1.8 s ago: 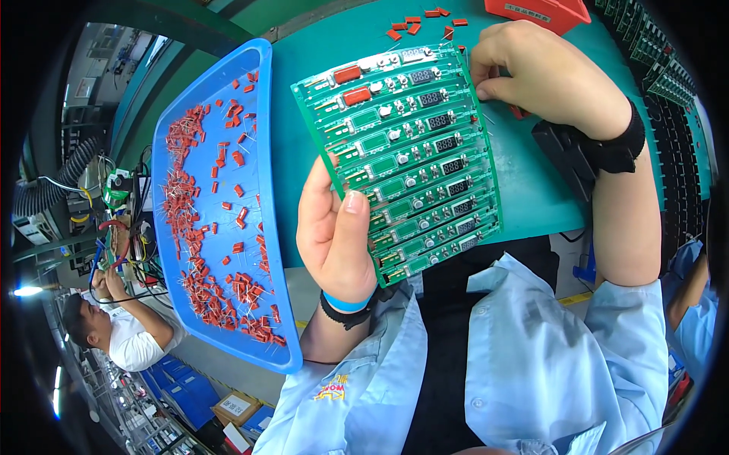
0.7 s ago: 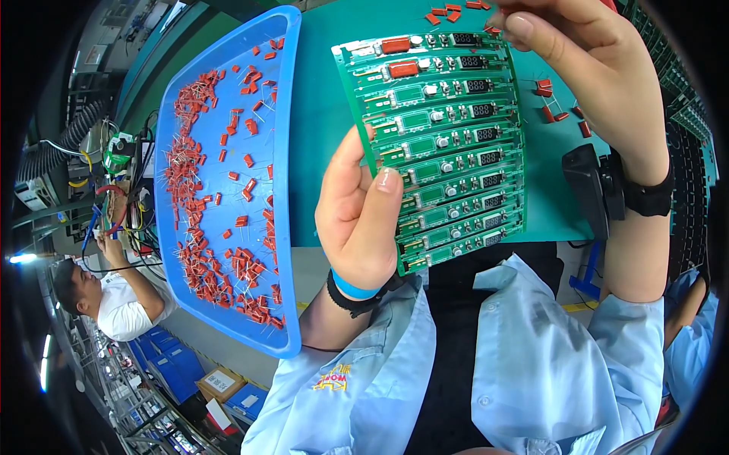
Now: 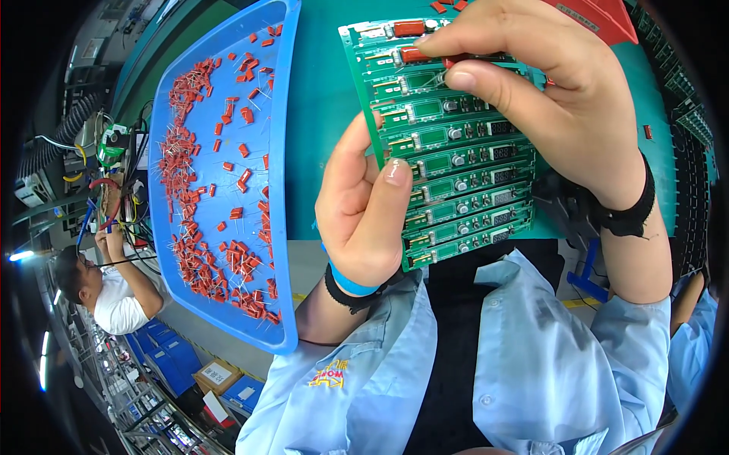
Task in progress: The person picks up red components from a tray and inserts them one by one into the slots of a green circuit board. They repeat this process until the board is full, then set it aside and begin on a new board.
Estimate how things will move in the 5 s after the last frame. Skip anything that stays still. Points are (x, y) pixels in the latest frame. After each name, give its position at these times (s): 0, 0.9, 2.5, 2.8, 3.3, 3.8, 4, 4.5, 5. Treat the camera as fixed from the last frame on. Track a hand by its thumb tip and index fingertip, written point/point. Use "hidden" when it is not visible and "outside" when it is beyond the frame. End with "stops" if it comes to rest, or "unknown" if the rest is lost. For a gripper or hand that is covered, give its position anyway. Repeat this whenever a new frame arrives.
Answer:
red capacitor: (456, 61) (451, 70) hidden (423, 83) (420, 83) (418, 83) (417, 83) (421, 82) (422, 80)
red capacitor: hidden hidden hidden hidden hidden (530, 35) (528, 9) (549, 10) (487, 69)
right hand: (454, 55)/(436, 25) (464, 91)/(448, 51) (531, 79)/(526, 55) (542, 74)/(531, 56) (538, 52)/(529, 44) (544, 51)/(549, 45) (539, 14)/(537, 12) (561, 16)/(548, 2) (481, 67)/(460, 38)

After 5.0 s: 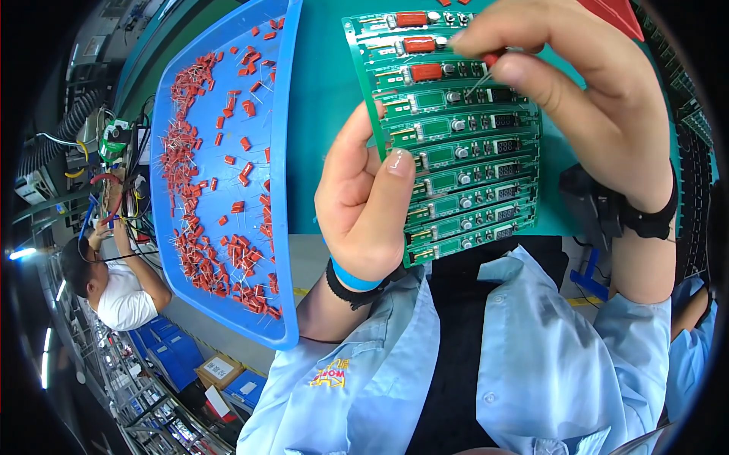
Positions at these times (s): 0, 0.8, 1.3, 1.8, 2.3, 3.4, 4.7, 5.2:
red capacitor: (426, 72) (418, 74) (423, 73) (420, 72) (426, 70) (414, 75) (409, 61) (411, 62)
red capacitor: (492, 60) (450, 87) (452, 92) (448, 83) (438, 113) (422, 103) (419, 89) (422, 88)
left hand: (400, 158)/(376, 87) (399, 154)/(375, 83) (400, 154)/(377, 89) (404, 155)/(380, 90) (406, 146)/(382, 80) (395, 162)/(366, 91) (397, 144)/(382, 77) (395, 143)/(372, 81)
right hand: (486, 58)/(464, 29) (491, 97)/(471, 69) (484, 104)/(465, 81) (442, 111)/(425, 89) (448, 125)/(432, 104) (516, 70)/(517, 55) (479, 112)/(462, 82) (495, 113)/(477, 85)

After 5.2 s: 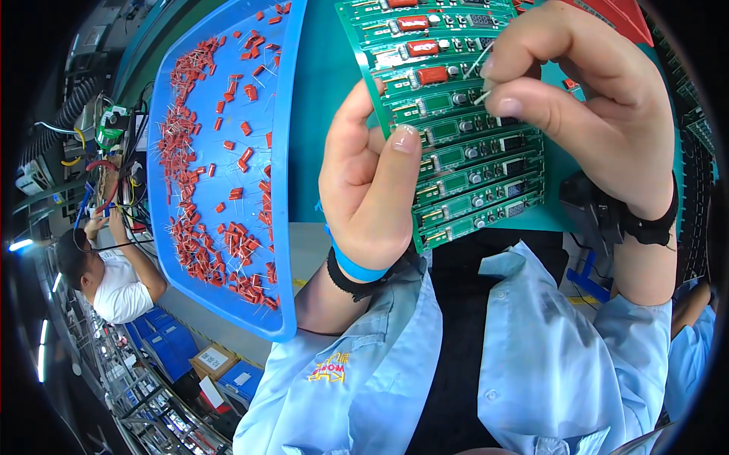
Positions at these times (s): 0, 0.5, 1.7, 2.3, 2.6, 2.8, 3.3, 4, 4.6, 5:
green circuit board: (453, 111) (455, 112) (456, 127) (453, 123) (452, 122) (451, 124) (450, 125) (448, 131) (444, 138) (445, 140)
red capacitor: (492, 84) (501, 61) (459, 99) (459, 87) (462, 89) (458, 97) (456, 99) (453, 103) (450, 109) (443, 108)
right hand: (508, 104)/(491, 73) (494, 97)/(473, 73) (466, 120)/(452, 82) (468, 114)/(452, 76) (472, 116)/(456, 78) (459, 117)/(442, 79) (448, 119)/(431, 83) (471, 123)/(455, 89) (469, 125)/(451, 97) (465, 122)/(445, 107)

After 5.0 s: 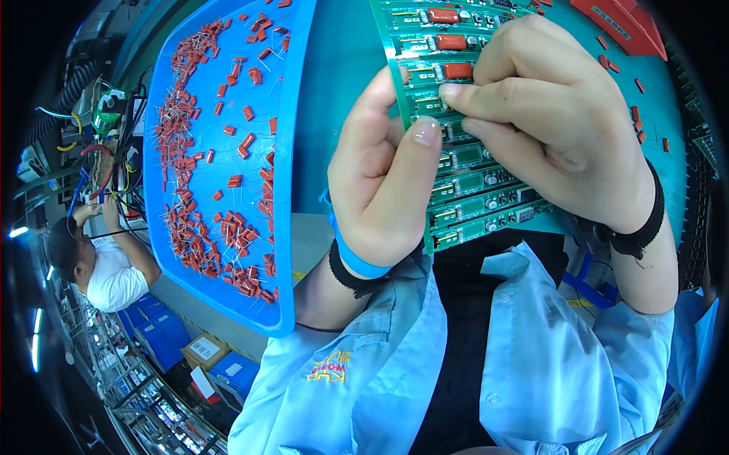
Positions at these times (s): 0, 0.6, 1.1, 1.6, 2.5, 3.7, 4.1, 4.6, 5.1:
green circuit board: (462, 134) (460, 121) (464, 124) (467, 97) (463, 96) (463, 95) (464, 102) (464, 115) (460, 117)
red capacitor: (451, 42) (446, 45) (454, 48) (431, 34) (423, 37) (425, 35) (430, 35) stops
red capacitor: (458, 71) (452, 72) (459, 76) (440, 63) (432, 65) (433, 62) (440, 61) stops
red capacitor: (463, 101) (452, 99) (458, 103) (446, 93) stops
red capacitor: hidden hidden hidden hidden (569, 59) (562, 32) (522, 81) hidden hidden
left hand: (426, 123)/(430, 56) (418, 122)/(423, 63) (424, 120)/(432, 60) (411, 122)/(389, 49) (403, 120)/(387, 52) (405, 116)/(389, 52) (407, 115)/(389, 48) (409, 115)/(415, 47) (409, 114)/(419, 50)
right hand: (485, 118)/(466, 100) (551, 125)/(540, 103) (558, 102)/(545, 78) (578, 39)/(568, 23) (589, 78)/(594, 68) (574, 48)/(562, 40) (538, 95)/(516, 58) (534, 129)/(511, 94) (501, 126)/(473, 97)

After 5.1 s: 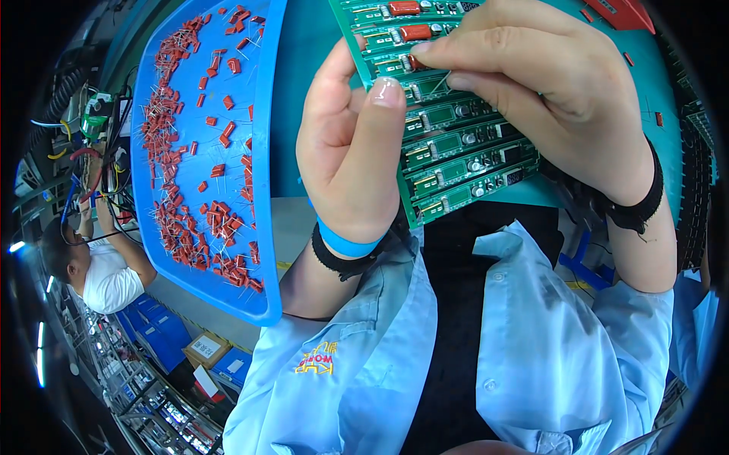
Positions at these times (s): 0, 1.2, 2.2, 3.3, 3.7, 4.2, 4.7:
green circuit board: (436, 86) (435, 90) (431, 83) (442, 78) (447, 76) (440, 77) (438, 98)
red capacitor: hidden hidden hidden hidden hidden (519, 28) (458, 100)
right hand: (478, 91)/(446, 62) (494, 126)/(472, 103) (501, 77)/(494, 49) (551, 10)/(551, 4) outside (516, 55)/(494, 18) (481, 126)/(467, 91)

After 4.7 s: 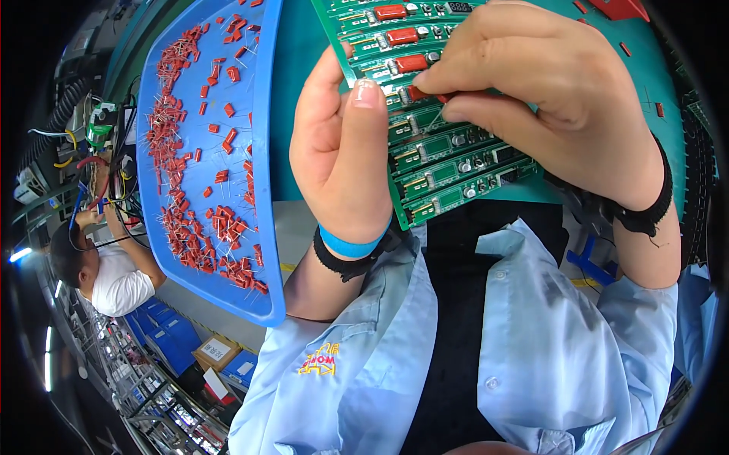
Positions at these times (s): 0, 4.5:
green circuit board: (426, 98) (440, 82)
red capacitor: (444, 99) (433, 122)
left hand: (360, 85)/(377, 28) (356, 91)/(358, 37)
right hand: (469, 124)/(452, 89) (528, 19)/outside

